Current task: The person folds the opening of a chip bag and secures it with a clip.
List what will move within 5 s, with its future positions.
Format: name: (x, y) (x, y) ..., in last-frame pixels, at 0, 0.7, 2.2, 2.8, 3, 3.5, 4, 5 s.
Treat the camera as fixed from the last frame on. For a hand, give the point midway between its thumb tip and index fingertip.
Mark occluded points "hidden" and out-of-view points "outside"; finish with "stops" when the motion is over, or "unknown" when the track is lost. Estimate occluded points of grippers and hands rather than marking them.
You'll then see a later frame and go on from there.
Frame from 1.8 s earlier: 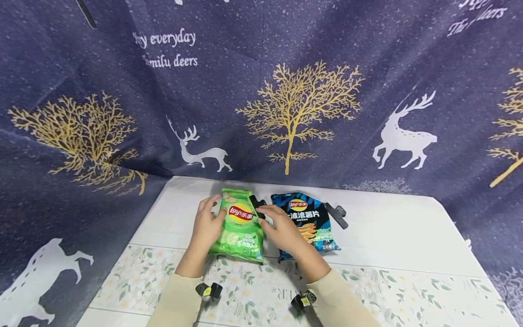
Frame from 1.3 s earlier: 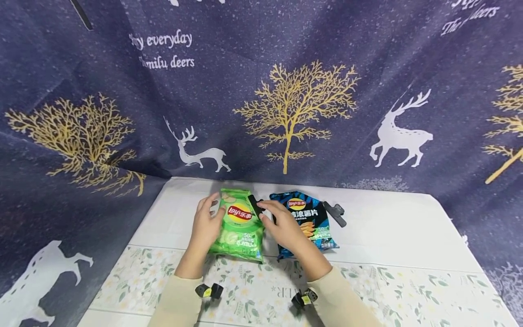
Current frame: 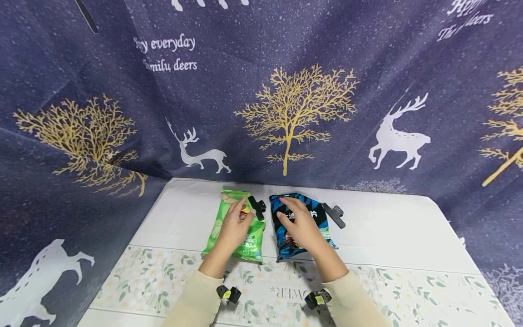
left hand: (250, 203) (264, 207) (278, 215) (281, 220) (281, 220) (281, 221) (281, 220) (279, 215)
right hand: (278, 205) (290, 206) (307, 205) (312, 208) (313, 208) (314, 210) (315, 209) (316, 203)

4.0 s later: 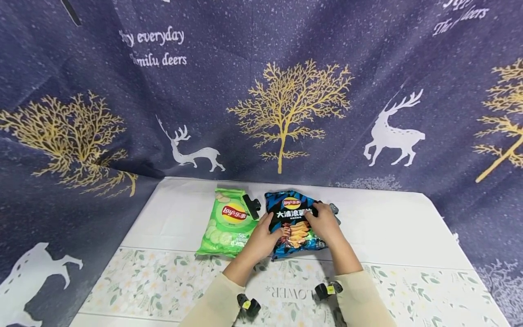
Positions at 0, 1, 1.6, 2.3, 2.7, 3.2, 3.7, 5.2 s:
blue and black Lay's chip bag: (294, 222) (292, 217) (290, 212) (288, 205) (287, 201) (286, 198) (287, 201) (285, 205)
left hand: (276, 219) (273, 214) (273, 212) (273, 208) (272, 206) (270, 204) (268, 205) (257, 187)
right hand: (310, 207) (311, 201) (311, 198) (311, 194) stops

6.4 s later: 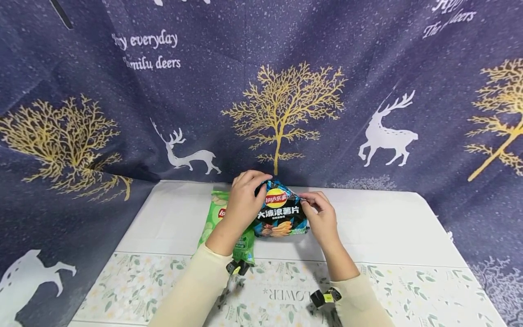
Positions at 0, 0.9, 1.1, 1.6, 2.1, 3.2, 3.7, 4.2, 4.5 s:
left hand: (268, 181) (268, 185) (267, 185) (271, 186) (272, 188) stops
right hand: (301, 199) (298, 196) (295, 199) (295, 202) (294, 202) (302, 197) (308, 195) (311, 199) (315, 201)

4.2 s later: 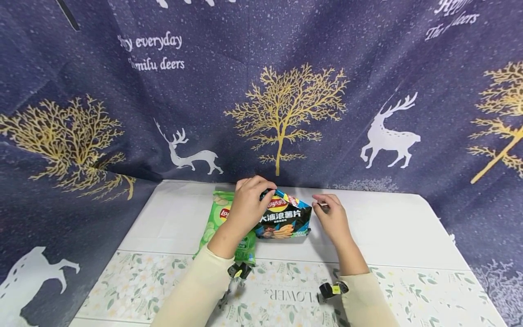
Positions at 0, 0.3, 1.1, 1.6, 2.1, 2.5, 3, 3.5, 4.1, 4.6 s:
black bag clip: (325, 210) (325, 210) (325, 211) (324, 213) (324, 214) (323, 214) (324, 214) (321, 207) (316, 205) (312, 203)
right hand: (313, 200) (317, 201) (329, 209) (330, 213) (329, 213) (328, 212) (327, 208) (326, 205) (321, 198) (317, 201)

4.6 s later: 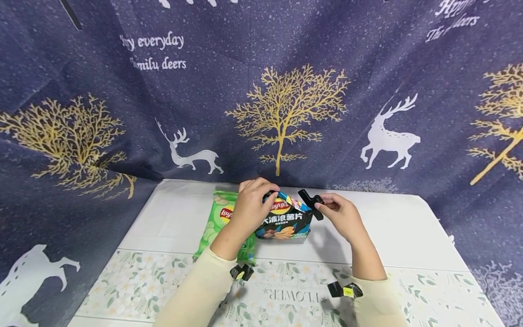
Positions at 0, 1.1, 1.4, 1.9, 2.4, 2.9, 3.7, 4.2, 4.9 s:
black bag clip: (312, 203) (305, 200) (303, 201) (301, 201) (298, 201) (297, 202) (297, 202) (299, 203) (302, 204)
left hand: (279, 193) (280, 194) (280, 194) (281, 195) (281, 195) (282, 194) (282, 193) (278, 190) (258, 183)
right hand: (317, 201) (311, 200) (310, 201) (308, 201) (303, 200) (302, 201) (302, 199) (302, 198) (306, 197)

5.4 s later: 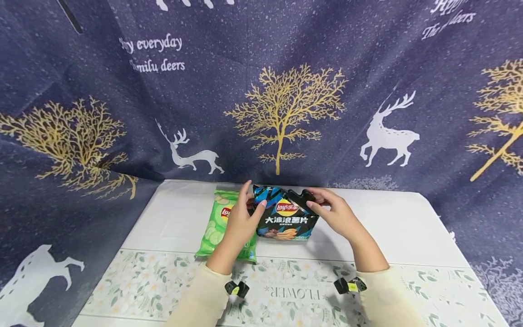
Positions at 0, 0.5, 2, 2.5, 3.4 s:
blue and black Lay's chip bag: (286, 215) (286, 212) (290, 217) (293, 221) (293, 224)
left hand: (257, 190) (261, 200) (266, 206) (268, 210) (271, 218)
right hand: (307, 195) (311, 204) (317, 208) (319, 211) (315, 214)

